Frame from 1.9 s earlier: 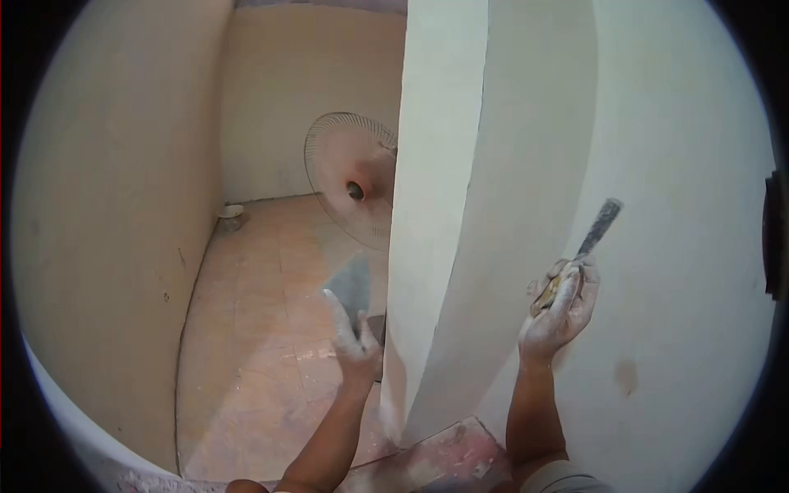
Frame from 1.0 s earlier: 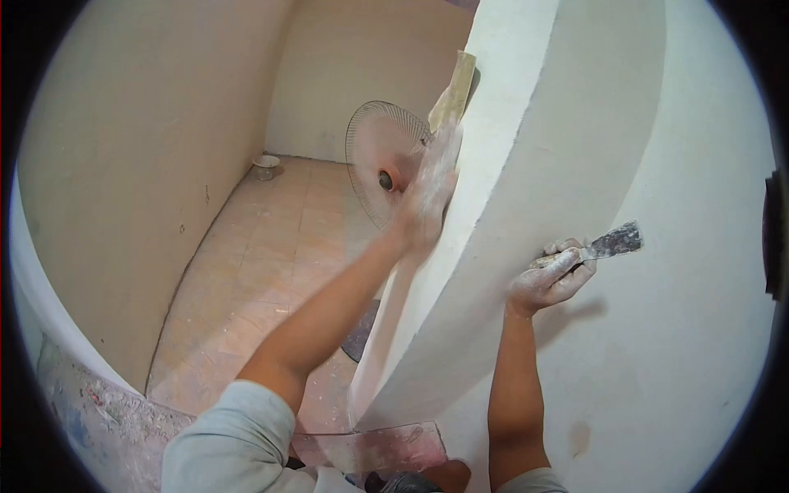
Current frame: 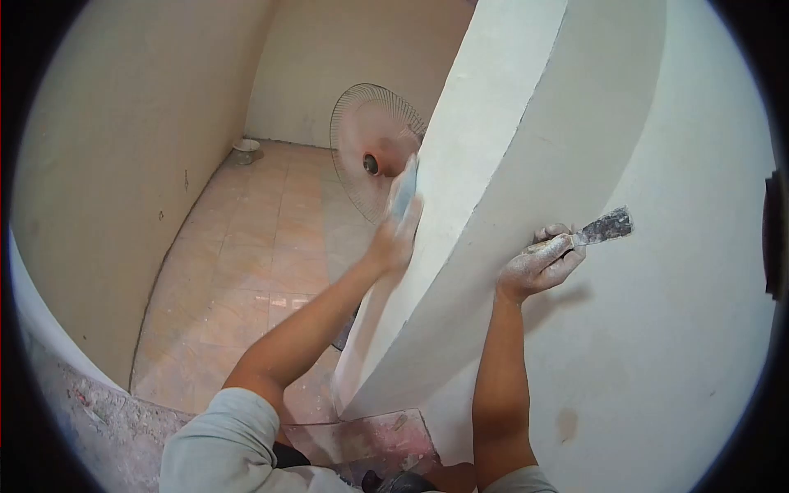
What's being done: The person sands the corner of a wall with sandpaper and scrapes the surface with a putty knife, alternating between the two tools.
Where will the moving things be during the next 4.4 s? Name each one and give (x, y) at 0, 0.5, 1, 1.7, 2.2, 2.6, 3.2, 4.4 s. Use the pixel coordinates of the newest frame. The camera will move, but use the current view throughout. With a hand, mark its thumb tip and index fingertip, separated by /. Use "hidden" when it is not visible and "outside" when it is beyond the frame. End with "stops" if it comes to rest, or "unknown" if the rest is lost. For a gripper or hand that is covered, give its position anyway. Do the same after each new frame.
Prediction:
sheet of sandpaper: (406, 190) (423, 166) (451, 165) (467, 66) (460, 85) (467, 73) (449, 129) (459, 67)
left hand: (425, 179)/(419, 147) (435, 172)/(436, 133) (460, 183)/(462, 133) (472, 96)/(463, 63) (462, 117)/(461, 77) (467, 119)/(463, 85) (461, 143)/(459, 96) (468, 91)/(465, 62)

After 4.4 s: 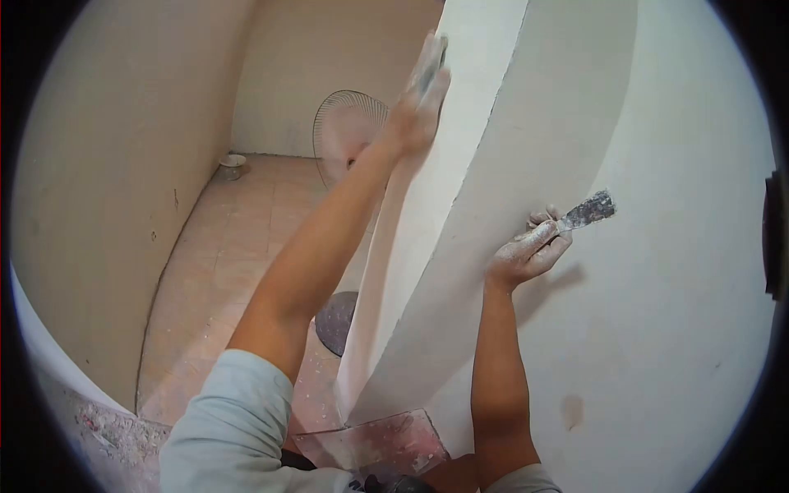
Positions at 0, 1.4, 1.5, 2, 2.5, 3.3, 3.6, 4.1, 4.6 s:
sheet of sandpaper: (430, 67) (401, 186) (430, 101) (434, 69) (420, 130) (409, 186) (425, 110) (378, 266) (358, 336)
left hand: (441, 89)/(436, 62) (418, 202)/(416, 152) (435, 133)/(434, 87) (458, 101)/(448, 57) (443, 151)/(440, 103) (423, 214)/(422, 164) (445, 140)/(439, 94) (395, 287)/(392, 246) (374, 353)/(374, 323)

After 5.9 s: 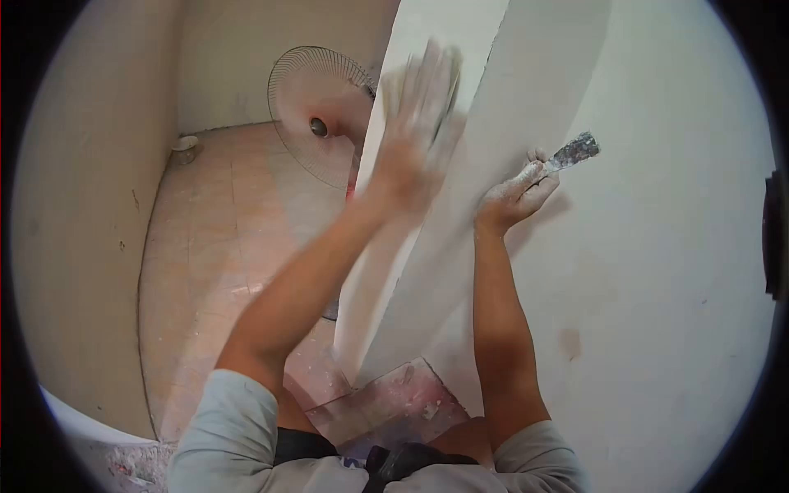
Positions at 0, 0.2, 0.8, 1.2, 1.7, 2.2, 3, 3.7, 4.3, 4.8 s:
sheet of sandpaper: (423, 89) (440, 20) (455, 29) (446, 49) (405, 183) (399, 161) (408, 110) (424, 36) (393, 151) (391, 143)
left hand: (462, 130)/(450, 63) (480, 71)/(475, 10) (504, 82)/(476, 16) (482, 83)/(467, 27) (429, 213)/(422, 155) (429, 187)/(418, 127) (440, 155)/(431, 92) (465, 85)/(453, 25) (427, 173)/(416, 112) (415, 163)/(411, 108)

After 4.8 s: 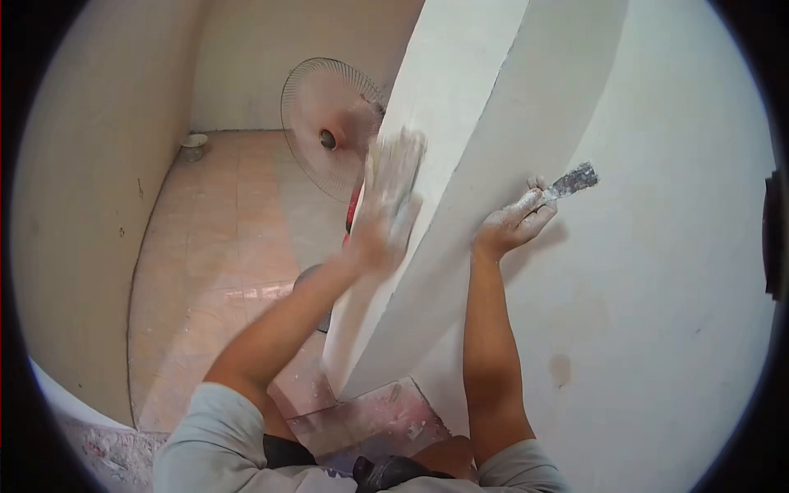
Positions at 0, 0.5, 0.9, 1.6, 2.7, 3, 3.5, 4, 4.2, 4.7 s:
sheet of sandpaper: (397, 161) (401, 139) (459, 63) (469, 74) (462, 116) (476, 103) (462, 96) (400, 213) (448, 81) (453, 143)
left hand: (418, 183)/(419, 129) (425, 173)/(421, 119) (497, 102)/(485, 41) (506, 115)/(499, 44) (490, 153)/(497, 81) (503, 140)/(503, 73) (500, 116)/(492, 53) (422, 231)/(415, 171) (455, 135)/(470, 97) (459, 188)/(487, 144)

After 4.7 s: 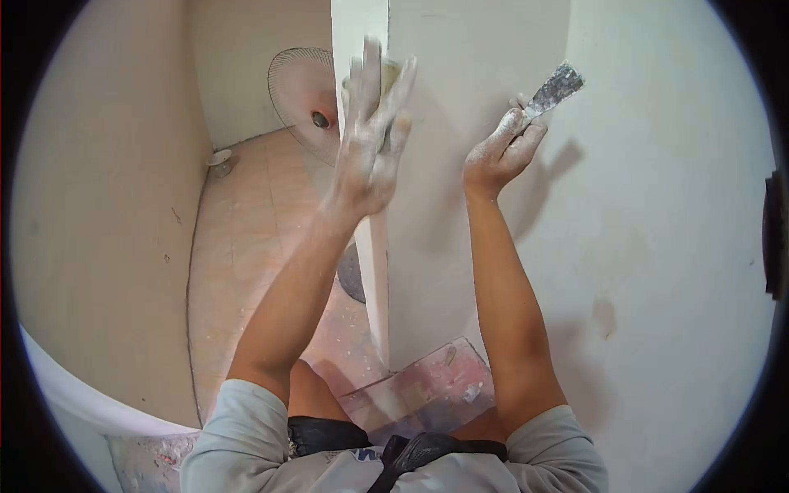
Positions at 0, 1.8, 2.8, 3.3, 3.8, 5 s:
sheet of sandpaper: (380, 86) (373, 209) (344, 19) outside outside outside
putty knife: (531, 111) (530, 112) (553, 91) hidden hidden hidden
left hand: (405, 128)/(416, 75) (394, 227)/(380, 183) (391, 26)/outside outside outside outside
right hand: (518, 114)/(522, 103) (517, 115)/(520, 103) (542, 86)/(552, 82) unknown

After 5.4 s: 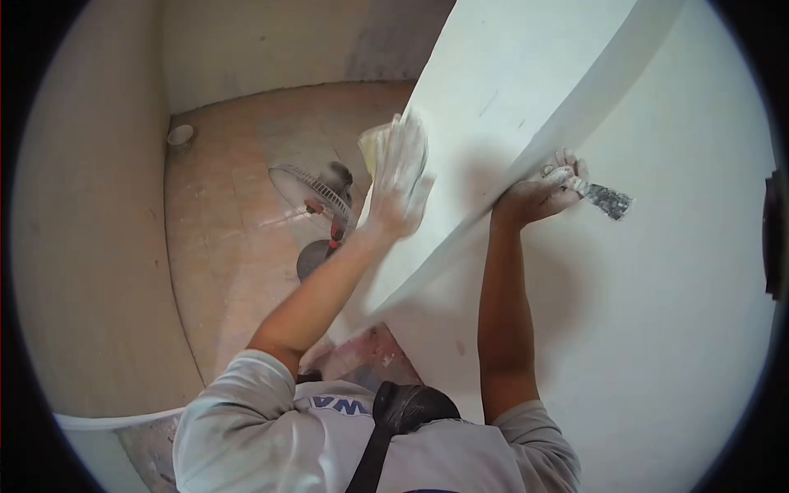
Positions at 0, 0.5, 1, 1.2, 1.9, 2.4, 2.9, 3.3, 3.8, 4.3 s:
sheet of sandpaper: (391, 149) (406, 136) (408, 149) (385, 259) (362, 299) (327, 326) (316, 322) (357, 344) (399, 265) (394, 263)
putty knife: (584, 190) (587, 187) (584, 188) (580, 203) (532, 276) (317, 270) (306, 245) (316, 184) (336, 135) (338, 136)
left hand: (427, 181)/(415, 132) (451, 169)/(441, 117) (444, 180)/(435, 131) (415, 269)/(406, 230) (373, 312)/(379, 288) (323, 282)/(337, 290) (301, 264)/(317, 275) (311, 200)/(322, 215) (340, 138)/(347, 156) (338, 142)/(346, 156)
right hand: (571, 173)/(573, 158) (570, 170)/(574, 160) (569, 173)/(569, 160) (561, 183)/(564, 170) (515, 266)/(511, 254) (323, 315)/(335, 295) (232, 286)/(293, 283) (362, 308)/(382, 309) (400, 263)/(430, 260) (393, 270)/(422, 259)

